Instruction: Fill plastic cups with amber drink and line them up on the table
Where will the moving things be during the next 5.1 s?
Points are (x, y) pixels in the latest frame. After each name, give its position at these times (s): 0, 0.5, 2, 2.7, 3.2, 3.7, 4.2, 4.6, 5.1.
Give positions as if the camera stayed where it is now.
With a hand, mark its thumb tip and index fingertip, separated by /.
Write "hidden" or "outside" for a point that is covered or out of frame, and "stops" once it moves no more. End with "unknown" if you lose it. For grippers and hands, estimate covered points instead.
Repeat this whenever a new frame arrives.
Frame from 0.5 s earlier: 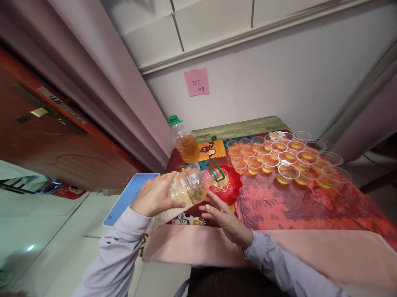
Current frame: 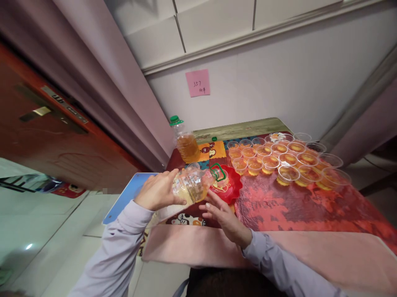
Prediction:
open clear plastic bottle with green handle and white label: (176, 192) (176, 192) (175, 191) (180, 196) (174, 207) (168, 207) stops
clear plastic cup: (221, 179) (221, 179) (221, 179) (221, 179) (221, 179) (218, 179) (261, 178) (266, 176) (267, 176)
left hand: (185, 201)/(179, 171) (184, 201)/(180, 173) (184, 201)/(178, 172) (184, 204)/(172, 178) (176, 213)/(155, 197) stops
right hand: (205, 204)/(204, 188) (204, 203)/(203, 188) (204, 202)/(202, 189) (205, 203)/(203, 188) (220, 182)/(227, 168) (213, 183)/(220, 172) (254, 181)/(264, 172) (260, 178)/(271, 171) (261, 177)/(270, 167)

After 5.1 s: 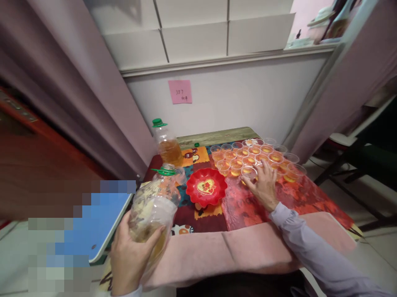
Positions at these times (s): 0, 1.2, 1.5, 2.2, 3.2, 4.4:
open clear plastic bottle with green handle and white label: (153, 216) (154, 219) (154, 219) (154, 218) (152, 218) (163, 208)
clear plastic cup: (179, 177) (175, 173) (175, 173) (172, 171) (203, 186) (210, 185)
left hand: (159, 222)/(132, 209) (161, 227)/(131, 214) (161, 227)/(131, 214) (159, 227)/(131, 214) (160, 226)/(130, 212) (169, 216)/(155, 189)
right hand: (243, 175)/(250, 166) (181, 178)/(178, 176) (181, 178)/(182, 177) (175, 175)/(174, 178) (209, 186)/(205, 187) (226, 182)/(222, 180)

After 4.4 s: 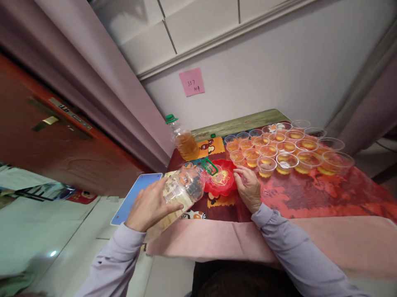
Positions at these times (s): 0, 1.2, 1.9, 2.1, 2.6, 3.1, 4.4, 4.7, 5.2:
open clear plastic bottle with green handle and white label: (176, 195) (170, 190) (168, 191) (168, 191) (167, 190) stops
left hand: (180, 203)/(170, 179) (177, 199)/(169, 177) (175, 198)/(166, 176) stops

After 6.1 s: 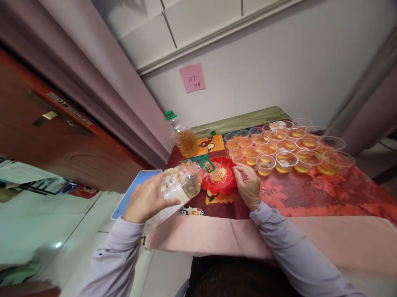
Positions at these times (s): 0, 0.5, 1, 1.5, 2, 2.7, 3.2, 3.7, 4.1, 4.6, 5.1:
open clear plastic bottle with green handle and white label: (172, 191) (164, 196) (168, 197) (162, 200) (162, 201) (162, 199) (164, 200) (161, 200) (164, 198) (171, 195) (172, 193)
clear plastic cup: (218, 173) (218, 173) (215, 172) (213, 170) (249, 167) stops
clear plastic cup: hidden hidden hidden (169, 155) (169, 155) (169, 155) (182, 170) (206, 166) (217, 174) stops
left hand: (177, 197)/(168, 173) (169, 200)/(149, 189) (171, 202)/(151, 191) (168, 202)/(145, 193) (167, 202)/(144, 193) (168, 204)/(144, 194) (170, 207)/(145, 197) (168, 207)/(145, 197) (170, 204)/(147, 194) (176, 205)/(162, 180) (179, 200)/(171, 173)
right hand: (237, 170)/(233, 169) (232, 173)/(230, 172) (210, 175)/(214, 162) (207, 175)/(213, 164) (243, 172)/(249, 162) (243, 169)/(252, 159) (192, 172)/(191, 166) (207, 170)/(211, 170) (220, 177)/(222, 171) (230, 194)/(234, 202) (233, 190)/(236, 199)

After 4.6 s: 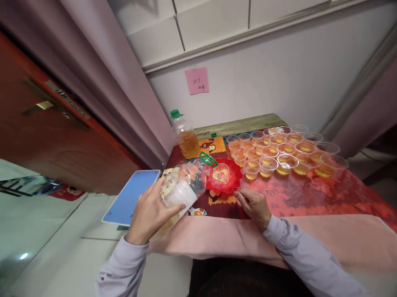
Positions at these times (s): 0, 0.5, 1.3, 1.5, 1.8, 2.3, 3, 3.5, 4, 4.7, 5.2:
open clear plastic bottle with green handle and white label: (176, 193) (177, 191) (177, 181) (176, 181) (175, 180) (173, 179) (173, 176) (173, 175) (175, 171) (177, 166) (180, 162)
left hand: (182, 203)/(166, 178) (185, 198)/(177, 171) (186, 194)/(180, 167) (186, 192)/(180, 168) (184, 191)/(178, 168) (182, 191)/(175, 167) (182, 188)/(176, 165) (182, 187)/(178, 164) (184, 184)/(180, 164) (185, 178)/(185, 158) (185, 174)/(190, 151)

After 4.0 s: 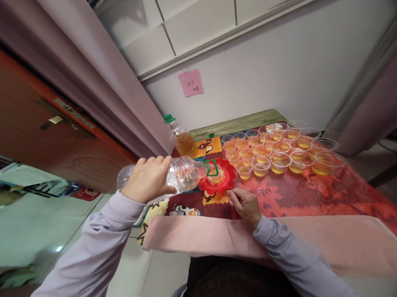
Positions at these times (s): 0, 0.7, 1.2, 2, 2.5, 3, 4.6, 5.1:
open clear plastic bottle with green handle and white label: (164, 176) (166, 171) (168, 167) (172, 163) (170, 165) (160, 168) (168, 172) (170, 170)
left hand: (173, 187)/(169, 168) (174, 182)/(174, 162) (174, 178)/(178, 156) (180, 167)/(189, 153) (178, 169)/(187, 153) (167, 173)/(144, 161) (182, 182)/(167, 178) (183, 181)/(169, 177)

